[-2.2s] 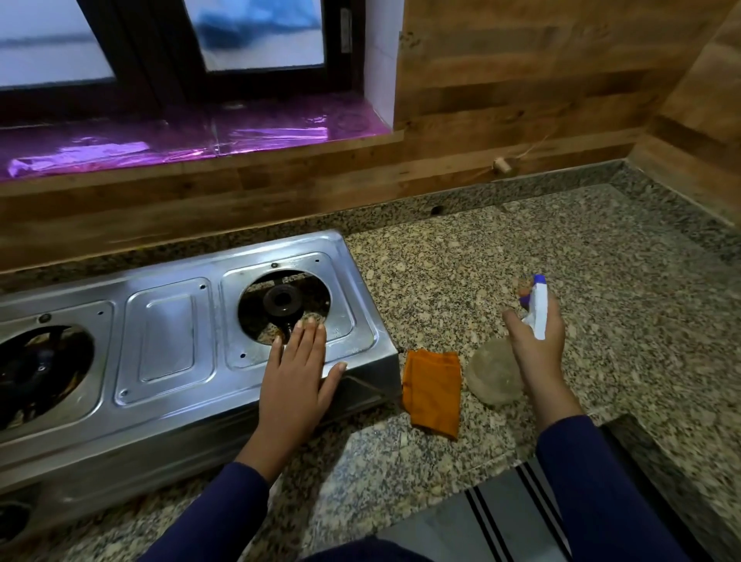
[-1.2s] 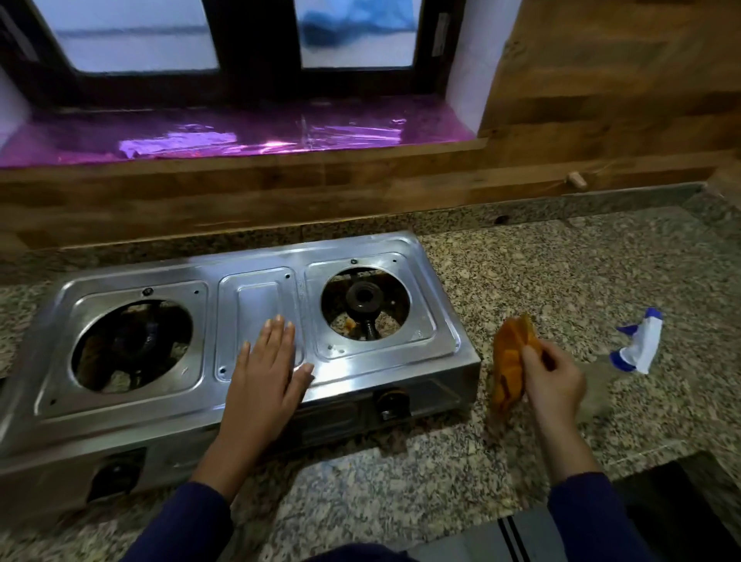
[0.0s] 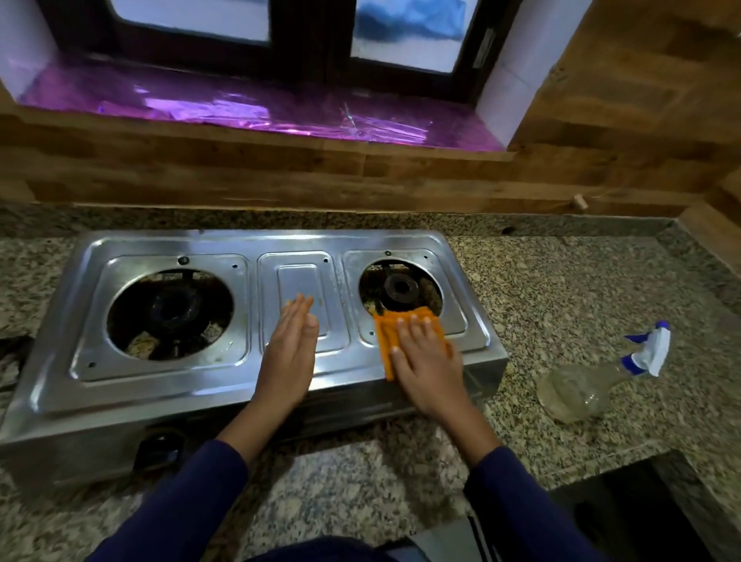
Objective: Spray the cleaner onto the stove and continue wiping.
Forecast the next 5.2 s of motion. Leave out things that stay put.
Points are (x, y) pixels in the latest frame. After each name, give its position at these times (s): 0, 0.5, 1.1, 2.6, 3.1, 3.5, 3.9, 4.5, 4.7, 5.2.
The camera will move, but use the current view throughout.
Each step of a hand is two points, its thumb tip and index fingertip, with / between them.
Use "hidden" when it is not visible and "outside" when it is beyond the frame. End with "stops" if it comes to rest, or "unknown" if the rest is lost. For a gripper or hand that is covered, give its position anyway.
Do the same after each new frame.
orange cloth: (405, 334) (431, 250) (322, 268) (54, 283) (226, 354) (215, 354) (42, 385) (301, 350) (152, 375) (49, 410)
left hand: (316, 316)/(313, 298) (328, 337)/(319, 311) (328, 323)/(308, 296) outside (24, 357)/(61, 321) outside/(41, 317) outside/(36, 302) (3, 355)/(47, 313) outside/(45, 314) outside/(21, 326)
right hand: (397, 346)/(403, 315) (422, 254)/(429, 235) (316, 292)/(310, 261) (43, 310)/(52, 274) (219, 378)/(239, 344) (187, 370)/(221, 333) outside/(16, 392) (295, 368)/(309, 346) (138, 406)/(154, 368) outside

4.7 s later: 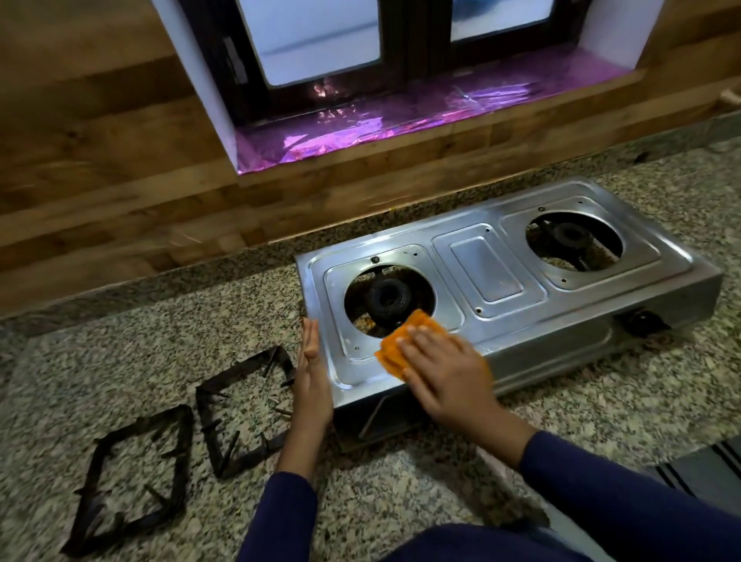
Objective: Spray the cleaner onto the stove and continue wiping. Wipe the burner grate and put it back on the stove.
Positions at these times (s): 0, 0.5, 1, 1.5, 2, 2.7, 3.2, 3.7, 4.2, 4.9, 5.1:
orange cloth: (411, 344) (337, 388) (334, 329) (351, 403) (395, 417) (342, 398) (275, 421) (289, 420) (270, 394) (264, 336) (286, 295)
black square burner grate: (248, 410) (248, 410) (248, 410) (248, 410) (248, 410) (255, 407) (260, 404) (266, 404) (250, 393) (198, 372) (180, 377)
left hand: (312, 341)/(315, 316) (262, 340)/(307, 327) (272, 358)/(311, 338) (265, 345)/(303, 333) (342, 383)/(322, 356) (266, 447)/(245, 440) (229, 425)/(207, 439) (197, 396)/(220, 410) (170, 410)/(204, 410) (75, 409)/(123, 413) (43, 426)/(98, 431)
right hand: (408, 370)/(404, 341) (328, 429)/(317, 429) (334, 342)/(325, 311) (352, 418)/(334, 404) (414, 418)/(393, 400) (357, 407)/(342, 388) (251, 433)/(249, 429) (269, 458)/(261, 412) (237, 429)/(222, 400) (246, 353)/(233, 356) (232, 285)/(222, 277)

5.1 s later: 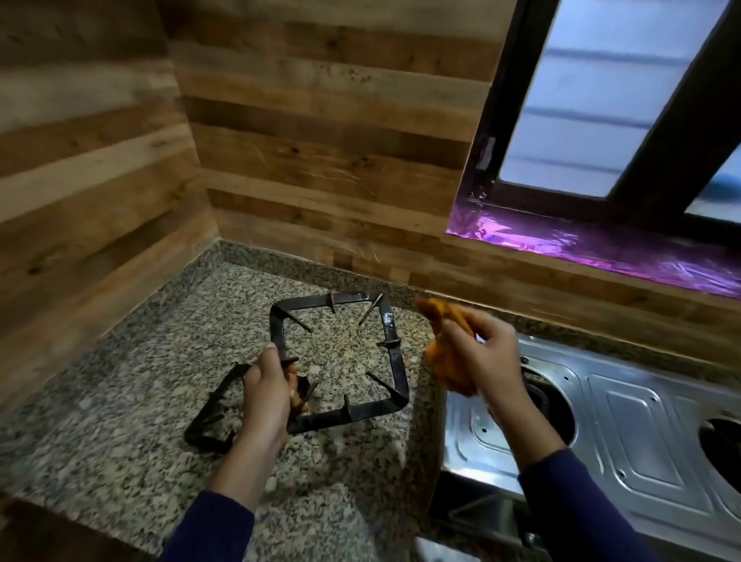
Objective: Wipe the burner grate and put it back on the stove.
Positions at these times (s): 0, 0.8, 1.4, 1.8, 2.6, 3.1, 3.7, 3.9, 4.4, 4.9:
orange cloth: (447, 348) (356, 338) (321, 306) (437, 356) outside outside stops
black square burner grate: (338, 360) (330, 370) (354, 367) (445, 373) outside outside outside outside outside (734, 467)
left hand: (271, 344)/(291, 368) (274, 340)/(284, 377) (262, 289)/(317, 318) (395, 296)/(405, 357) (719, 427)/outside outside outside outside outside (738, 449)/(722, 443)
right hand: (442, 323)/(437, 313) (361, 306)/(350, 291) (314, 343)/(302, 312) (437, 394)/(429, 356) outside outside outside outside outside outside

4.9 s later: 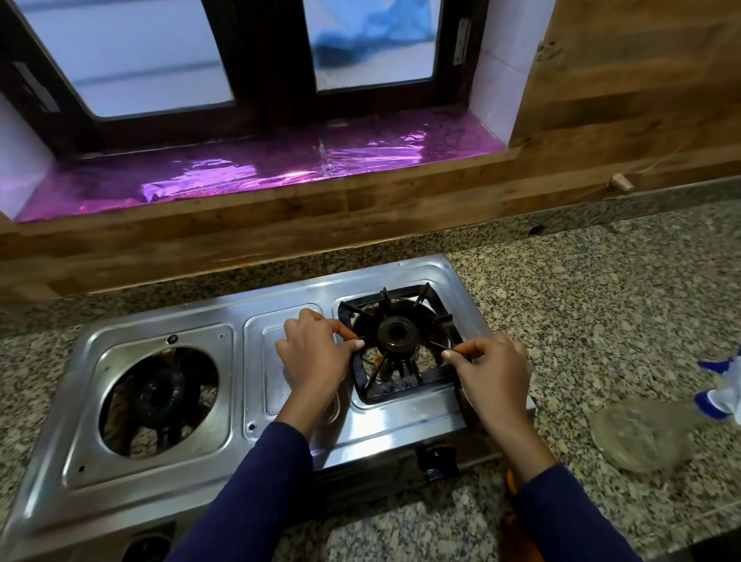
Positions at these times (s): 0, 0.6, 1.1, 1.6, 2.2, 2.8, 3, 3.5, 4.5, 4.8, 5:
orange cloth: (515, 521) (515, 521) (522, 515) (448, 517) outside outside outside outside outside outside outside
left hand: (364, 337)/(351, 338) (364, 351)/(352, 331) (456, 461)/(455, 431) (306, 492)/(320, 467) outside outside outside outside outside outside outside
right hand: (446, 349)/(454, 351) (452, 359)/(453, 351) (516, 519)/(551, 498) (442, 516)/(454, 519) outside outside outside outside outside outside outside

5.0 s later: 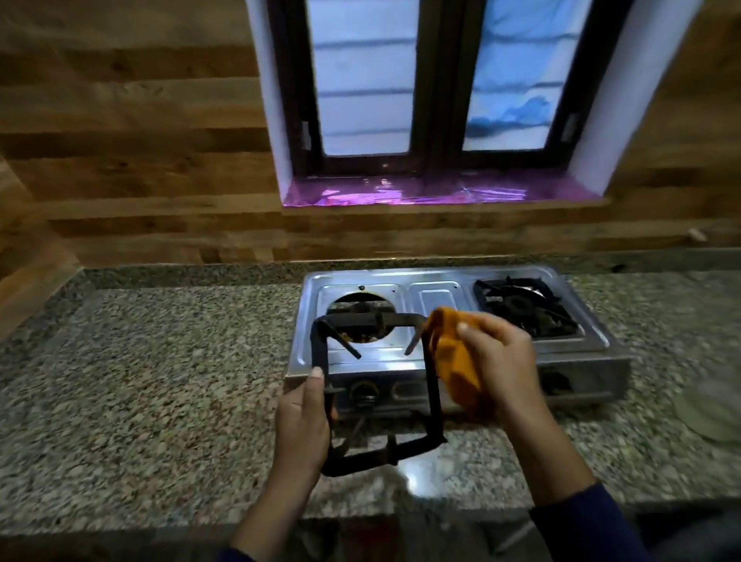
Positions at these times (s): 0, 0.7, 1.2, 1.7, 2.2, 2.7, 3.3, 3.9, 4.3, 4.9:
orange cloth: (455, 357) (468, 313) (529, 456) (663, 400) (600, 338) (559, 460) (612, 398) (524, 460) stops
black square burner grate: (377, 389) (460, 398) (484, 371) (523, 372) (502, 385) (493, 326) (492, 361) (425, 399) (372, 368) (352, 304)
left hand: (315, 363)/(331, 411) (428, 342)/(413, 386) (433, 330)/(428, 379) (449, 320)/(455, 312) (463, 326)/(458, 376) (438, 280)/(453, 316) (443, 310)/(454, 354) (368, 354)/(383, 398) (313, 330)/(342, 349) (325, 301)/(316, 302)
right hand: (454, 327)/(448, 320) (468, 326)/(461, 293) (548, 396)/(535, 402) (604, 377)/(622, 369) (582, 327)/(597, 315) (566, 469)/(573, 431) (617, 411)/(606, 379) (517, 452)/(513, 437) (412, 385)/(422, 351) (381, 321)/(389, 323)

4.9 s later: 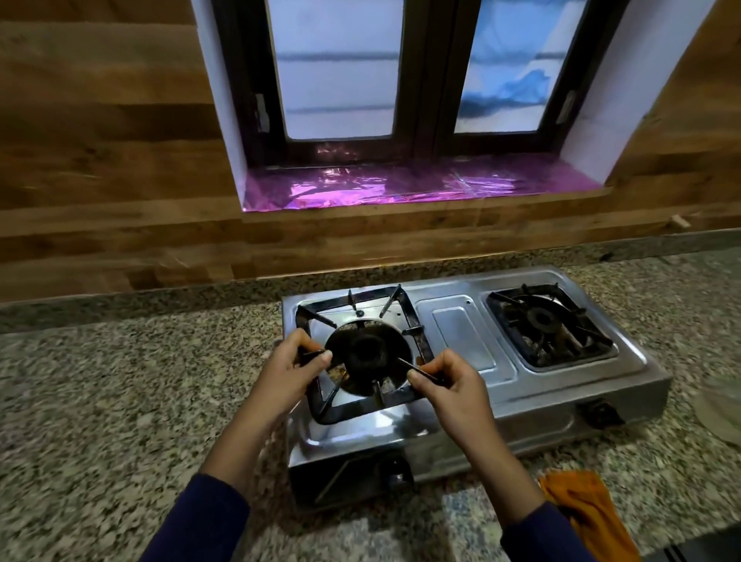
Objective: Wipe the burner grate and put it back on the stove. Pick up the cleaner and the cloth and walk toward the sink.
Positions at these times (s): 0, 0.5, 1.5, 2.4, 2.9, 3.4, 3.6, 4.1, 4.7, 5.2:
clear spray bottle with white and blue nozzle: (724, 408) (724, 408) (724, 408) (724, 408) (724, 408) (724, 408) (724, 408) (724, 408) (724, 408) (740, 403)
orange cloth: (587, 512) (587, 512) (587, 512) (587, 512) (587, 512) (587, 512) (587, 512) (597, 511) outside (729, 438)
black square burner grate: (364, 351) (369, 359) (366, 357) (364, 357) (363, 357) (348, 356) (348, 356) (348, 356) hidden hidden
left hand: (330, 355)/(319, 359) (352, 373)/(339, 381) (362, 375)/(341, 366) (340, 387)/(334, 386) (341, 390)/(334, 386) (518, 438)/(521, 421) (550, 502)/(549, 493) (606, 494)/(598, 489) outside outside/(733, 401)
right hand: (410, 375)/(425, 381) (411, 343)/(417, 335) (397, 318)/(392, 312) (400, 311)/(391, 309) (409, 318)/(390, 304) (568, 439)/(559, 426) (625, 505)/(614, 489) (617, 483)/(623, 493) outside outside

